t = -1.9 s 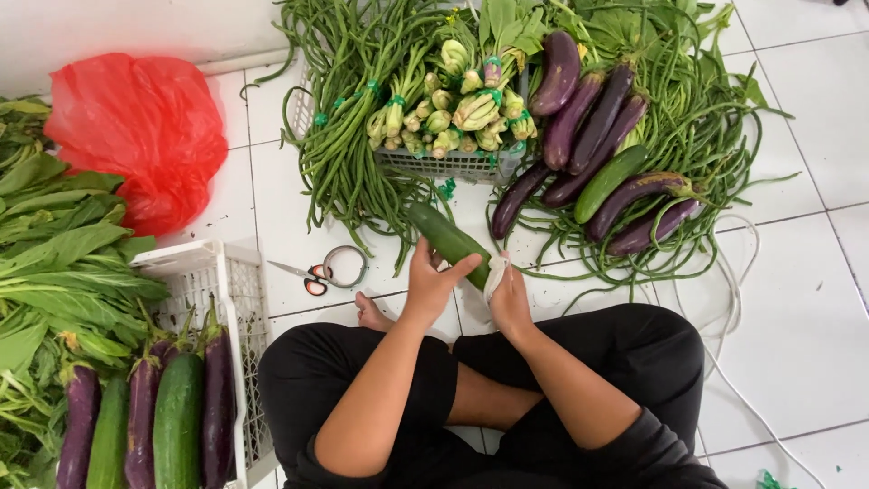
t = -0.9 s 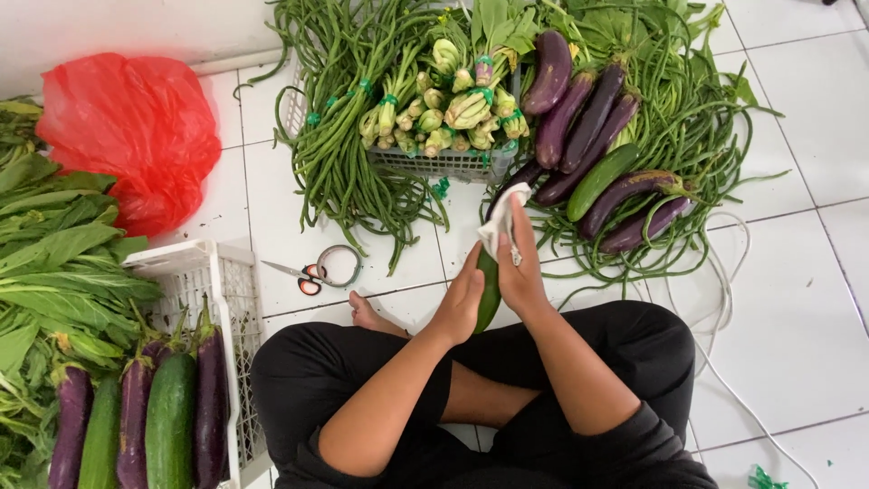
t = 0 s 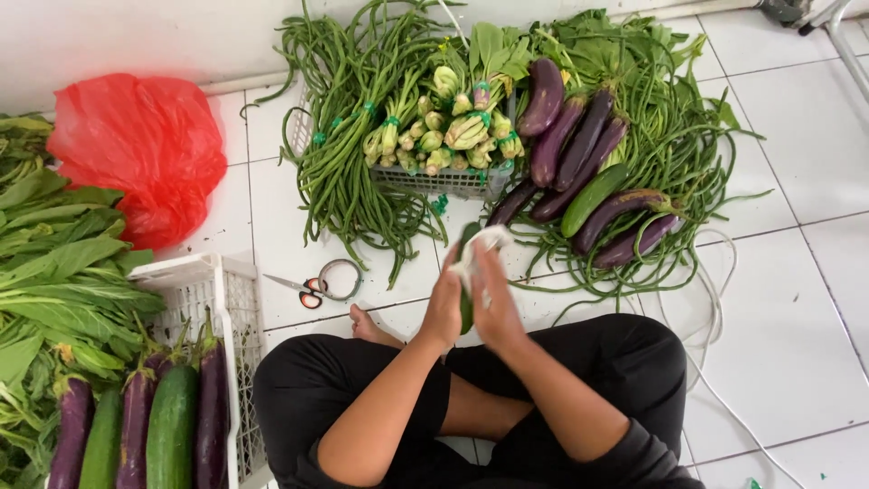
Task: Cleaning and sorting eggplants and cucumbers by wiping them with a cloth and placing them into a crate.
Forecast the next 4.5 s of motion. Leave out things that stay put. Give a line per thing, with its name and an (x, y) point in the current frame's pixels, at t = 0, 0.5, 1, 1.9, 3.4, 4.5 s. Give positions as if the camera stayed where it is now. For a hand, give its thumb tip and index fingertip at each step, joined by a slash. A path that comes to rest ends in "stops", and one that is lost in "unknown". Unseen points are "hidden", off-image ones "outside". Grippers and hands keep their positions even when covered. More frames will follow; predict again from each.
green cucumber: (467, 277) (477, 285) (461, 268) (497, 292) (463, 273) (451, 279)
white cloth: (482, 250) (493, 254) (479, 256) (505, 249) (479, 253) (466, 261)
left hand: (454, 270)/(461, 240) (476, 286)/(472, 247) (451, 273)/(454, 236) (492, 297)/(497, 266) (464, 264)/(461, 248) (441, 263)/(452, 249)
right hand: (473, 276)/(476, 241) (488, 277)/(496, 240) (470, 266)/(473, 236) (524, 247)/(508, 237) (466, 285)/(480, 240) (471, 288)/(468, 258)

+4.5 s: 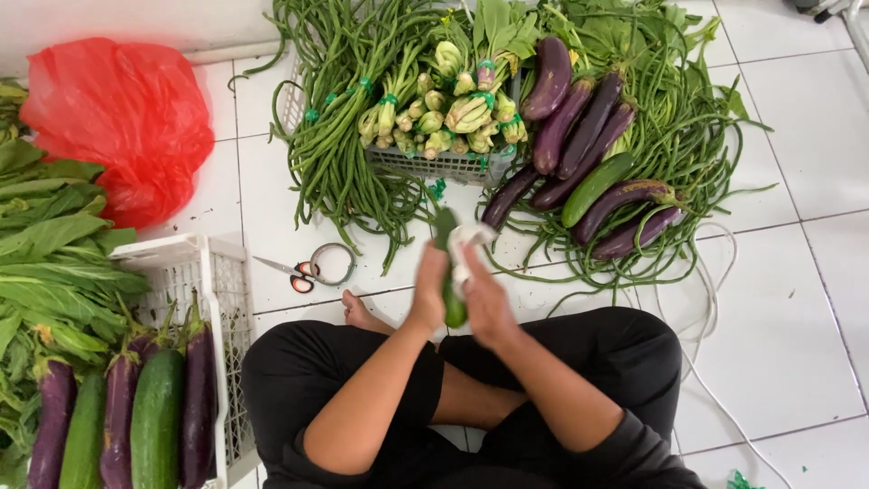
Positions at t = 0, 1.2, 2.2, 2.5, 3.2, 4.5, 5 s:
green cucumber: (449, 268) (424, 243) (419, 259) (479, 284) (445, 257) (437, 240) (508, 287)
white cloth: (466, 250) (478, 276) (449, 279) (496, 236) (498, 262) (469, 280) (533, 239)
left hand: (439, 250)/(451, 236) (424, 236)/(407, 224) (410, 242)/(410, 230) (483, 276)/(476, 254) (460, 264)/(421, 239) (441, 246)/(438, 237) (509, 300)/(503, 268)
right hand: (470, 277)/(468, 246) (476, 273)/(489, 258) (450, 289)/(451, 263) (505, 242)/(503, 229) (516, 253)/(504, 252) (471, 276)/(463, 278) (551, 230)/(535, 216)

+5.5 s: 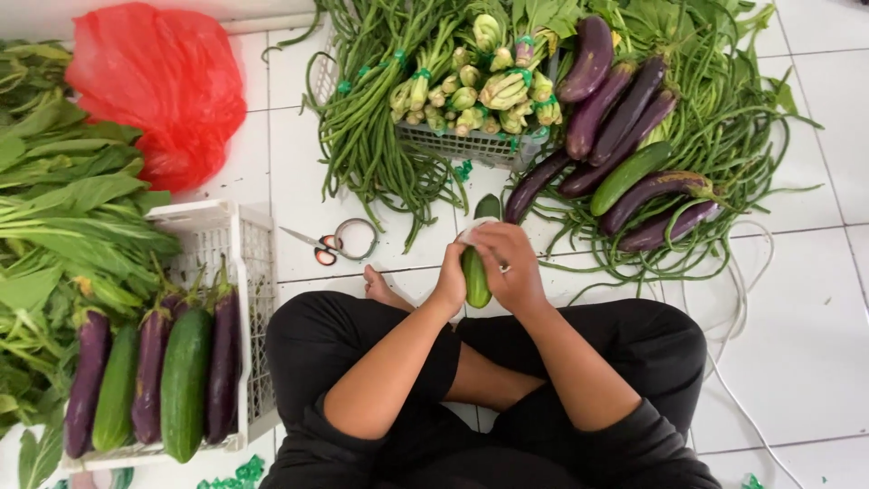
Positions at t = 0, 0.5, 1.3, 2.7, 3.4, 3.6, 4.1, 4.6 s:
green cucumber: (479, 254) (465, 251) (143, 381) (153, 394) stops
white cloth: (479, 234) (485, 265) (476, 291) (513, 258) (521, 244) (523, 243) (518, 279) (543, 244)
long dark purple eggplant: (534, 185) (534, 185) (534, 185) (534, 185) (534, 185) (540, 182) (520, 212) (486, 260)
left hand: (462, 240)/(481, 239) (467, 250)/(459, 239) (163, 390)/(103, 392) (402, 287)/(380, 252) (495, 275)/(492, 257) (495, 268)/(493, 253) (465, 224)/(472, 230) (497, 265)/(494, 251)
right hand: (479, 245)/(474, 235) (482, 276)/(484, 253) (480, 279)/(476, 265) (514, 249)/(509, 242) (510, 210)/(531, 215) (511, 208)/(528, 228) (496, 245)/(508, 269) (567, 231)/(554, 225)

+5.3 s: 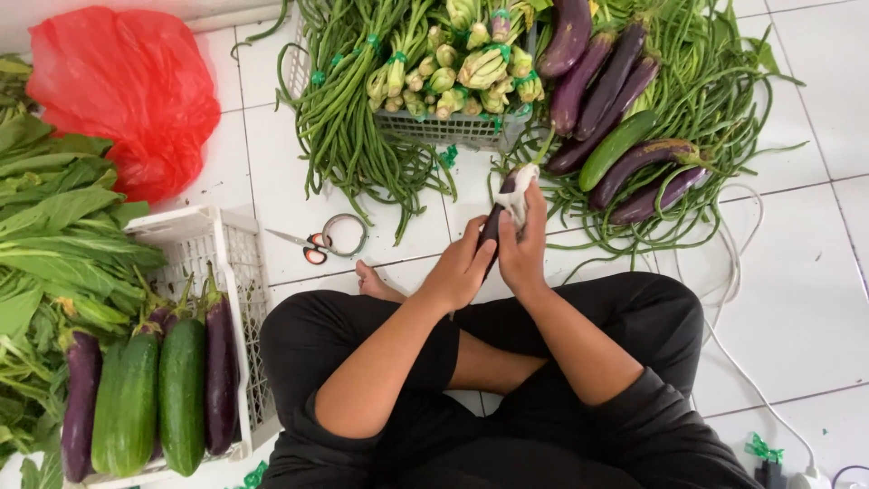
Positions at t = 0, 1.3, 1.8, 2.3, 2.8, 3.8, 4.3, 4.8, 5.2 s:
white cloth: (517, 194) (527, 222) (476, 270) (470, 296) (520, 202) (446, 241) (475, 244) (461, 275) (511, 228)
long dark purple eggplant: (494, 224) (510, 211) (475, 210) (456, 211) (480, 214) (411, 200) (473, 208) (447, 212) (435, 223)
left hand: (486, 235)/(490, 221) (503, 242)/(493, 205) (479, 246)/(457, 206) (495, 257)/(440, 198) (488, 243)/(470, 195) (411, 212)/(396, 182) (473, 228)/(466, 188) (458, 211)/(450, 202) (426, 201)/(432, 193)
right hand: (500, 217)/(521, 186) (516, 221)/(512, 214) (484, 244)/(461, 251) (484, 235)/(451, 252) (521, 227)/(511, 209) (453, 264)/(436, 235) (472, 235)/(455, 246) (462, 227)/(450, 271) (513, 211)/(499, 212)

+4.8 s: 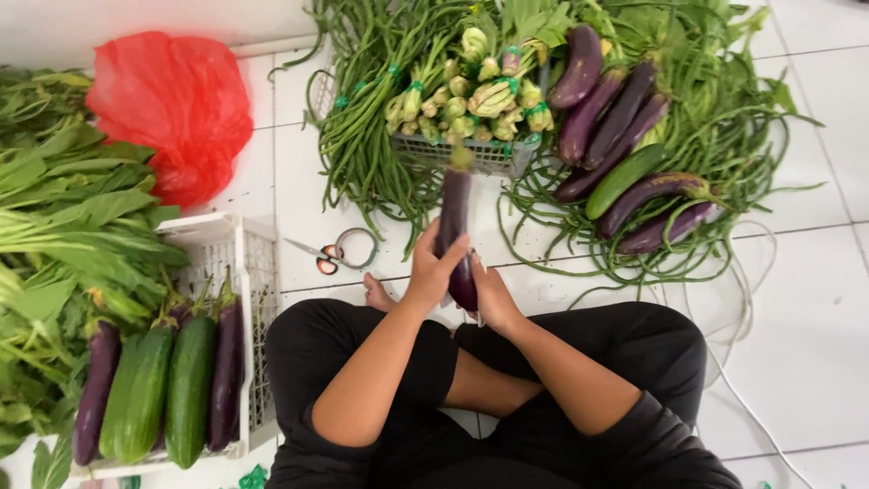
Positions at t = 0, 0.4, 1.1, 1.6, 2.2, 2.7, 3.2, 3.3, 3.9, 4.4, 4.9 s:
white cloth: (470, 296) (521, 253) (507, 248) (466, 262) (450, 279) hidden hidden hidden hidden (522, 247) (525, 237)
long dark purple eggplant: (456, 234) (444, 243) (492, 263) (458, 245) (422, 239) (446, 247) (452, 252) (453, 254) (451, 248) (493, 264) (483, 264)
left hand: (468, 234)/(461, 226) (438, 223)/(444, 216) (492, 251)/(491, 227) (452, 233)/(456, 213) (417, 223)/(417, 206) (431, 222)/(440, 212) (439, 222)/(450, 216) (439, 223)/(451, 217) (441, 225)/(450, 216) (503, 254)/(495, 236) (494, 246)/(485, 225)
right hand: (473, 250)/(459, 292) (523, 237)/(510, 237) (500, 250)/(507, 220) (469, 270)/(478, 235) (457, 279)/(446, 241) (559, 310)/(535, 260) (549, 314)/(534, 255) (549, 311)/(536, 251) (586, 373)/(587, 273) (519, 233)/(528, 211) (503, 245)/(526, 224)

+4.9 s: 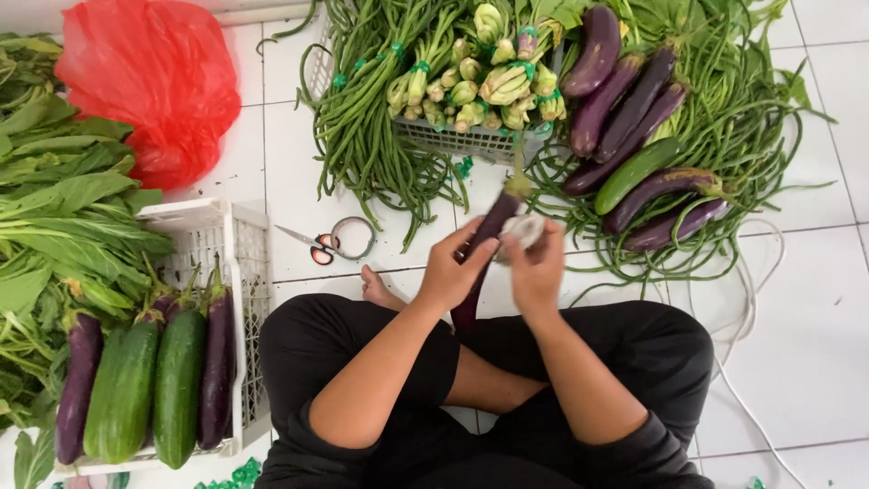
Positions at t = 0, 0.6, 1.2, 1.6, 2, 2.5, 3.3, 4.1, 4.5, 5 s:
white cloth: (524, 232) (510, 234) (493, 285) (506, 417) (480, 441) (511, 238) (464, 244) (467, 248) (518, 241) (529, 241)
long dark purple eggplant: (479, 259) (474, 258) (405, 221) (411, 221) (402, 213) (427, 233) (448, 255) (424, 235) (437, 227) (453, 243)
left hand: (492, 242)/(482, 218) (480, 239)/(487, 218) (385, 198)/(391, 182) (402, 206)/(405, 178) (395, 205)/(391, 179) (420, 211)/(425, 187) (448, 226)/(438, 213) (413, 216)/(406, 200) (426, 209)/(397, 199) (453, 225)/(454, 225)
right hand: (500, 240)/(525, 219) (498, 240)/(510, 230) (486, 287)/(480, 281) outside outside (511, 248)/(516, 241) (467, 259)/(460, 256) (485, 252)/(467, 261) (554, 243)/(534, 216) (537, 236)/(530, 239)

